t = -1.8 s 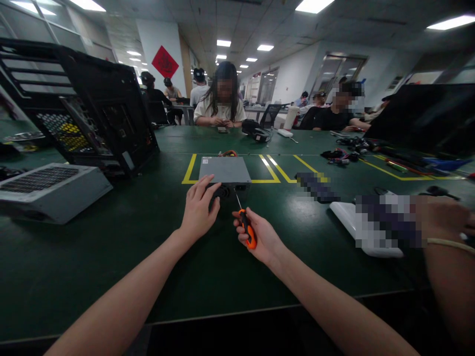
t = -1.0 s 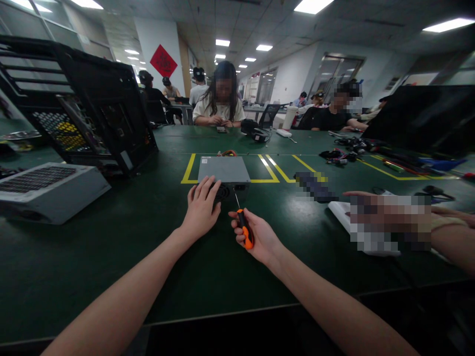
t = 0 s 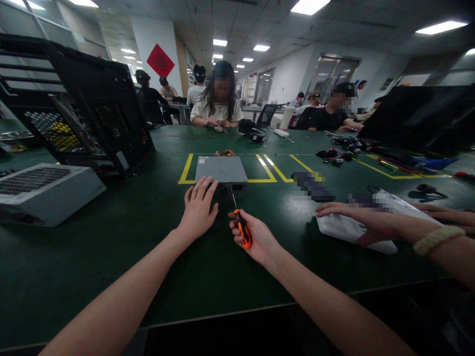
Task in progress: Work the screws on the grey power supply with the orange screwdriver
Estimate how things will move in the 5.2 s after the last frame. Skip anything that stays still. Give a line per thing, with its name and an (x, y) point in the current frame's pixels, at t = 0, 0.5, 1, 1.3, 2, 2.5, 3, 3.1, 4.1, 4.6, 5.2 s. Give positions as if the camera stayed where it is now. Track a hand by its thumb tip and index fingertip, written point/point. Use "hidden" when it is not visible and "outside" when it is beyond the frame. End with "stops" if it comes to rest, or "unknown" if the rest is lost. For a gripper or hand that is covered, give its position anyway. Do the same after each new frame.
left hand: (214, 203)/(219, 182) (214, 203)/(219, 182) (214, 203)/(219, 182) (214, 203)/(219, 182) (215, 204)/(220, 182) (218, 204)/(222, 184) (221, 206)/(228, 192) stops

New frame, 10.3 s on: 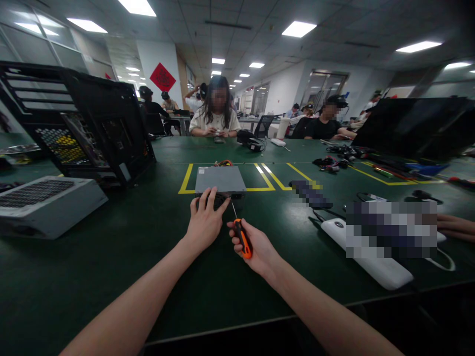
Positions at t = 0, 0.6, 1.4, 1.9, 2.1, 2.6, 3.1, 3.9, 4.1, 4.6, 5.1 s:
orange and black screwdriver: (242, 235) (243, 235) (244, 234) (246, 234) (251, 230) (253, 226) (250, 228) (235, 242) stops
left hand: (220, 215)/(229, 199) (220, 214)/(230, 199) (220, 215)/(229, 199) (220, 215)/(230, 199) (212, 205)/(220, 191) (219, 220)/(224, 214) (215, 218)/(220, 219) (206, 201)/(208, 197) stops
right hand: (241, 220)/(234, 225) (241, 221)/(234, 225) (242, 219)/(233, 224) (244, 218)/(236, 226) (249, 214)/(242, 221) (251, 211)/(245, 219) (248, 212)/(241, 221) (227, 224)/(222, 240) stops

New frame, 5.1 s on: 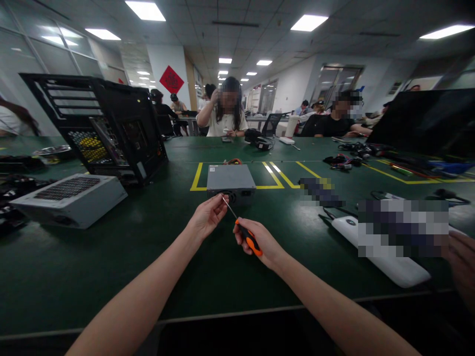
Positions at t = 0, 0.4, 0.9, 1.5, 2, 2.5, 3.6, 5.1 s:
orange and black screwdriver: (246, 235) (252, 233) (270, 233) (268, 231) (267, 230) (262, 229) (257, 232) (263, 231)
small metal screw: (223, 199) (231, 194) hidden hidden hidden hidden hidden hidden
left hand: (221, 197)/(222, 195) (222, 197)/(225, 195) (224, 199)/(226, 198) (224, 200)/(226, 198) (225, 200)/(225, 198) (223, 199)/(225, 186) (216, 196)/(224, 188) (226, 204)/(235, 188)
right hand: (239, 218)/(235, 232) (246, 216)/(241, 229) (266, 217)/(262, 225) (264, 215)/(260, 222) (262, 214)/(259, 221) (261, 216)/(254, 218) (256, 218)/(250, 222) (257, 218)/(255, 222)

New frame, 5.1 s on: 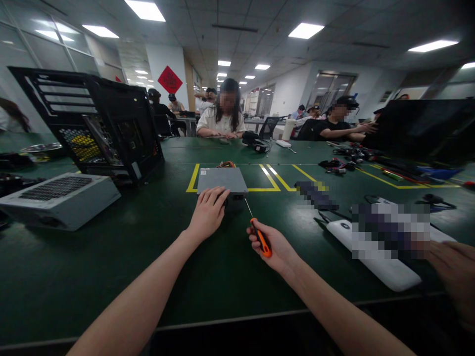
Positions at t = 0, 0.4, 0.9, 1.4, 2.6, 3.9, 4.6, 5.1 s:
left hand: (222, 206)/(232, 191) (223, 206)/(231, 191) (223, 207)/(231, 191) (223, 206)/(231, 191) (222, 206)/(231, 191) (225, 207)/(232, 191) (232, 213)/(245, 200) (233, 213)/(245, 200)

